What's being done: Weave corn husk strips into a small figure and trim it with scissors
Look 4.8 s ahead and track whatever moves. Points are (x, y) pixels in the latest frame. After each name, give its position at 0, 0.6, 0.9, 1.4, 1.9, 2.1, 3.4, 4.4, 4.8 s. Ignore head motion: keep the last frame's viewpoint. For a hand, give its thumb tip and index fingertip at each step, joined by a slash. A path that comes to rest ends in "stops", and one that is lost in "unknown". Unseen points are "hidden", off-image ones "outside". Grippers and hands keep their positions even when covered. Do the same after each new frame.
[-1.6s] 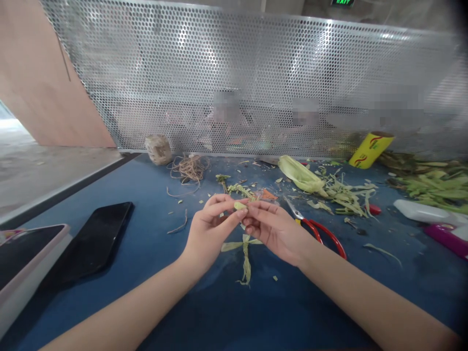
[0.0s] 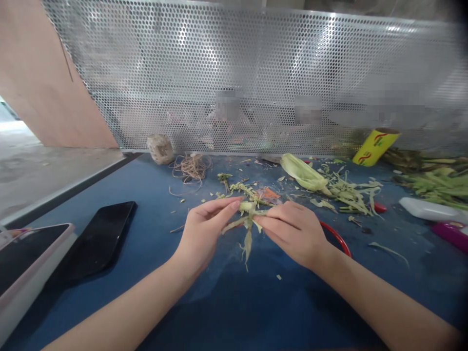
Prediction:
corn husk figure: (249, 225) (257, 215) (254, 211) (249, 211) (257, 235) (263, 243) (266, 221) (251, 218) (261, 217)
small folded corn husk piece: (246, 207) (243, 203) (247, 207) (243, 204) hidden hidden (259, 218) (252, 209) (251, 207)
left hand: (241, 204)/(242, 200) (238, 200)/(239, 197) (241, 206)/(242, 201) (239, 203)/(239, 197) (254, 222)/(259, 216) (256, 224)/(262, 219) (256, 225)/(259, 218) (248, 209)/(247, 205) (247, 206)/(244, 204)
right hand: (264, 223)/(254, 222) (268, 212)/(262, 209) (263, 215)/(259, 211) (261, 223)/(258, 214) (259, 230)/(265, 218) (257, 234)/(260, 211) (268, 222)/(264, 206) (253, 232)/(248, 215) (250, 221)/(251, 217)

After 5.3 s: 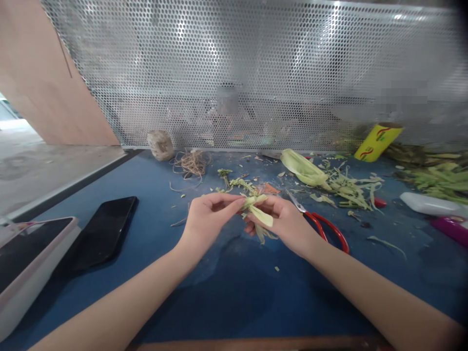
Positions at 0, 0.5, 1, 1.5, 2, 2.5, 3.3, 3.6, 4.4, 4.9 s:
corn husk figure: (257, 213) (258, 213) (259, 211) (262, 214) (263, 210) (261, 211) (256, 216) (263, 219) (261, 226) (266, 249)
small folded corn husk piece: (249, 202) (252, 203) (252, 197) (260, 203) (260, 205) (262, 204) hidden hidden hidden hidden
left hand: (245, 201)/(243, 200) (246, 203)/(245, 200) (246, 201)/(245, 198) (248, 210)/(255, 206) (250, 206)/(251, 203) (252, 211)/(254, 207) (251, 212)/(262, 206) (255, 215)/(259, 211) (260, 224)/(257, 215) (260, 237)/(271, 219)
right hand: (244, 218)/(247, 211) (247, 218)/(242, 209) (248, 216)/(242, 209) (253, 218)/(254, 208) (254, 215)/(256, 200) (255, 214)/(257, 204) (259, 207)/(258, 207) (261, 205)/(261, 206) (257, 219)/(258, 218) (257, 229)/(266, 205)

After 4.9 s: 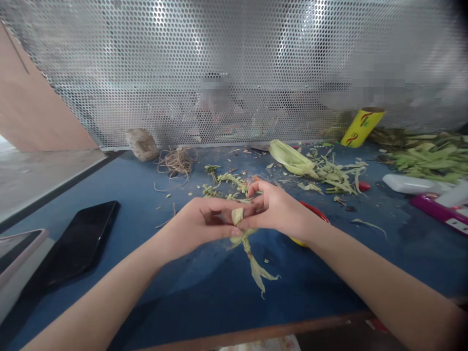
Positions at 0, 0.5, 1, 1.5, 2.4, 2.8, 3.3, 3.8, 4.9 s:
corn husk figure: (247, 246) (242, 242) (241, 223) (245, 223) (248, 218) (189, 170) (189, 177) hidden (253, 225)
short piece of twine: (165, 223) (165, 223) (165, 223) (165, 223) (165, 223) (165, 223) (146, 229) (211, 167) (240, 206)
left hand: (240, 234)/(252, 214) (236, 219)/(237, 217) (230, 207)/(232, 206) (230, 208)/(232, 209) (206, 217)/(229, 208) (142, 170)/(169, 162) (146, 175)/(173, 171) unknown
right hand: (238, 226)/(249, 200) (236, 219)/(241, 204) (235, 214)/(233, 207) (235, 212)/(234, 208) (231, 202)/(230, 204) (216, 211)/(210, 211) (165, 221)/(167, 227) (240, 174)/(240, 172) (240, 213)/(242, 207)

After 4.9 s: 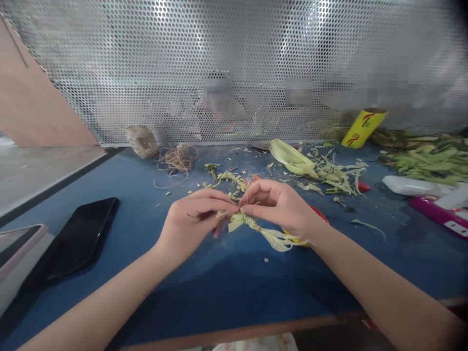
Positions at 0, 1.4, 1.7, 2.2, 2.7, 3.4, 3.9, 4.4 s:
corn husk figure: (253, 224) hidden (229, 225) (260, 233) (265, 232) (266, 236) (268, 242) (261, 235)
left hand: (225, 211)/(238, 214) (229, 231)/(242, 227) (234, 231)/(242, 233) (233, 225)/(244, 222) (235, 230)/(247, 226) (235, 235)/(251, 232) (242, 238)/(253, 235) (238, 231)/(251, 230)
right hand: (240, 212)/(242, 206) (240, 233)/(230, 226) (248, 227)/(240, 234) (252, 207)/(252, 211) (253, 205)/(253, 208) (253, 206)/(250, 200) (249, 214)/(241, 209) (250, 217)/(237, 213)

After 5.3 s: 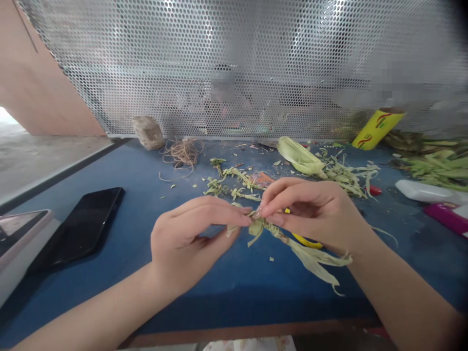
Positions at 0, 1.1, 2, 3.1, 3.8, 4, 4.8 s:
corn husk figure: (278, 234) (277, 240) (262, 223) (264, 226) (266, 232) (267, 232) (276, 239)
left hand: (242, 225)/(255, 230) (246, 224)/(257, 234) (246, 227)/(260, 236) (253, 240)/(253, 257) (255, 243)/(261, 259) stops
right hand: (268, 219)/(262, 222) (269, 220)/(266, 223) (279, 222)/(270, 233) (269, 219)/(277, 216) (273, 227)/(273, 227) (276, 225)/(272, 227) (285, 228)/(281, 239)

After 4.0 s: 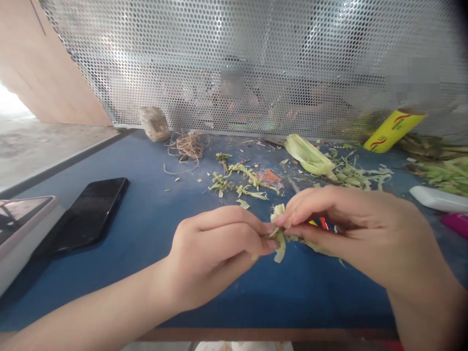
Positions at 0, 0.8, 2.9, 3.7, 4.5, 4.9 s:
corn husk figure: (282, 235) (292, 243) (282, 239) (283, 235) (283, 229) (280, 222)
left hand: (268, 245)/(277, 264) (269, 244)/(274, 264) (265, 238)/(282, 239) (277, 239)/(279, 235) (264, 231)/(282, 232) (263, 223)/(272, 224)
right hand: (292, 228)/(288, 230) (302, 231)/(298, 244) unknown

